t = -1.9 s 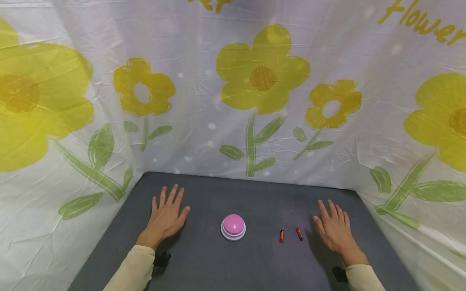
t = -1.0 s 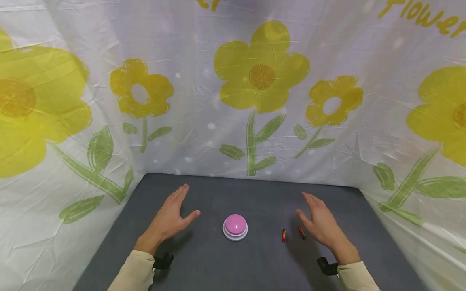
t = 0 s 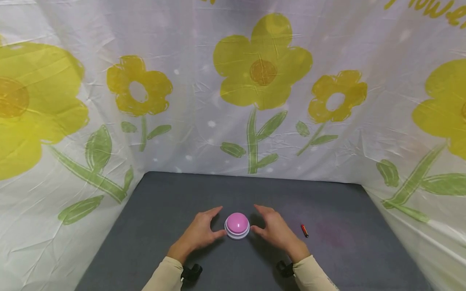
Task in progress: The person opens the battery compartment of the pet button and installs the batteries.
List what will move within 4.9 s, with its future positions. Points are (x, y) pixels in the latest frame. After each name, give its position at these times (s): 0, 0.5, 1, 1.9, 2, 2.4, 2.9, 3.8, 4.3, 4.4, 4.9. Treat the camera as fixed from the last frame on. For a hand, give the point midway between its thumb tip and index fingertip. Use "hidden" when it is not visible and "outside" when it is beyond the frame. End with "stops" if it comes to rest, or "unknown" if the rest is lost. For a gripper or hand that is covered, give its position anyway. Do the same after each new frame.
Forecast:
pink and white pet button: (237, 226) (237, 225) (237, 225) (236, 215) (236, 213) (235, 205) (236, 199) (234, 205) (234, 211) (235, 212) (234, 220)
white battery cover: hidden hidden hidden hidden hidden hidden hidden (235, 201) (235, 204) (235, 206) (235, 213)
left hand: (220, 218) (227, 223) (228, 224) (225, 213) (225, 211) (222, 204) (221, 200) (220, 202) (222, 206) (222, 208) (222, 215)
right hand: (249, 216) (242, 223) (239, 225) (239, 215) (241, 214) (241, 207) (241, 201) (240, 203) (240, 208) (240, 209) (240, 216)

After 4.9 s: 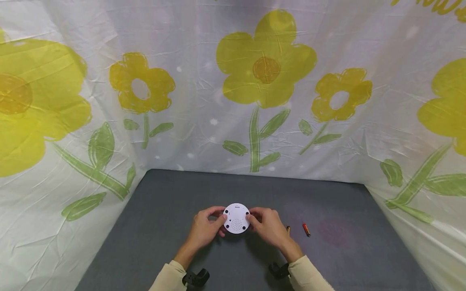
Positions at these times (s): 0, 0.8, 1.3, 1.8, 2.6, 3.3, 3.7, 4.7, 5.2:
pink and white pet button: (236, 218) (238, 226) stops
white battery cover: (237, 212) (238, 219) (238, 221) (238, 221) (237, 220) (237, 220) (237, 220) (236, 219) (241, 213)
left hand: (224, 213) (225, 222) stops
right hand: (242, 215) (242, 223) (243, 226) (244, 223) (233, 219) (231, 219) (231, 219) (230, 216) (237, 207)

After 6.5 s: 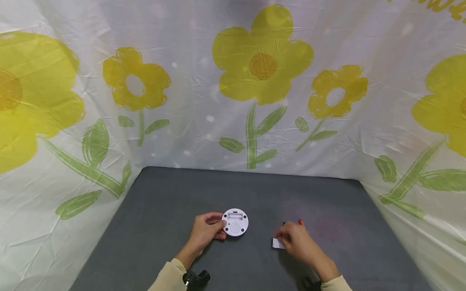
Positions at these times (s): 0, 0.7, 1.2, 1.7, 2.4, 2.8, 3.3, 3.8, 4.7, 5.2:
white battery cover: (279, 243) (278, 252) (280, 253) (280, 253) (280, 253) (280, 253) (280, 253) (280, 253) hidden hidden
red and black battery: (284, 223) (284, 223) (284, 223) (284, 223) (282, 228) (280, 229) (274, 224) (263, 214) (240, 215) (235, 215)
right hand: (273, 236) (271, 244) (280, 225) (280, 224) (277, 229) (276, 229) (269, 224) (256, 215) (236, 214) (231, 214)

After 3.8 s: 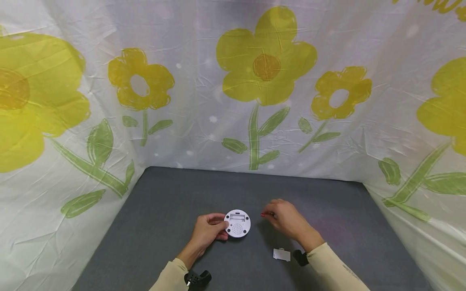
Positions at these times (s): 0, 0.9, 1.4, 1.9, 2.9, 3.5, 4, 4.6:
red and black battery: (265, 215) (242, 216) (238, 216) stops
right hand: (258, 215) (238, 214) (233, 215) (231, 216) (244, 213) (241, 216) stops

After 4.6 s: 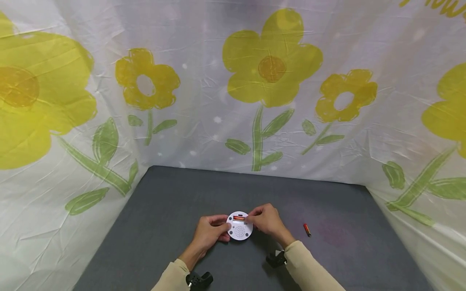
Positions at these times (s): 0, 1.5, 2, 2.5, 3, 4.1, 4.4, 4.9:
red and black battery: (307, 230) (307, 230) (307, 230) (307, 230) (305, 229) (291, 219) (279, 211) (258, 205)
right hand: (242, 219) (272, 202) (287, 206) (298, 221) (302, 228) (285, 220) (272, 212) (252, 207)

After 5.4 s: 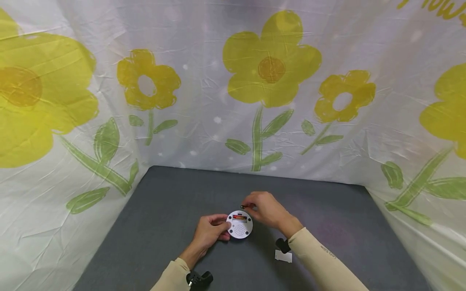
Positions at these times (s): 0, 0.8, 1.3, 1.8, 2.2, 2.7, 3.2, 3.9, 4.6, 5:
red and black battery: (245, 206) (235, 218) (237, 219) (238, 219) (237, 219) hidden hidden (240, 220) stops
right hand: (239, 208) (230, 218) (232, 219) (237, 213) (238, 214) (234, 219) (235, 217) (249, 207) (269, 227) (273, 244)

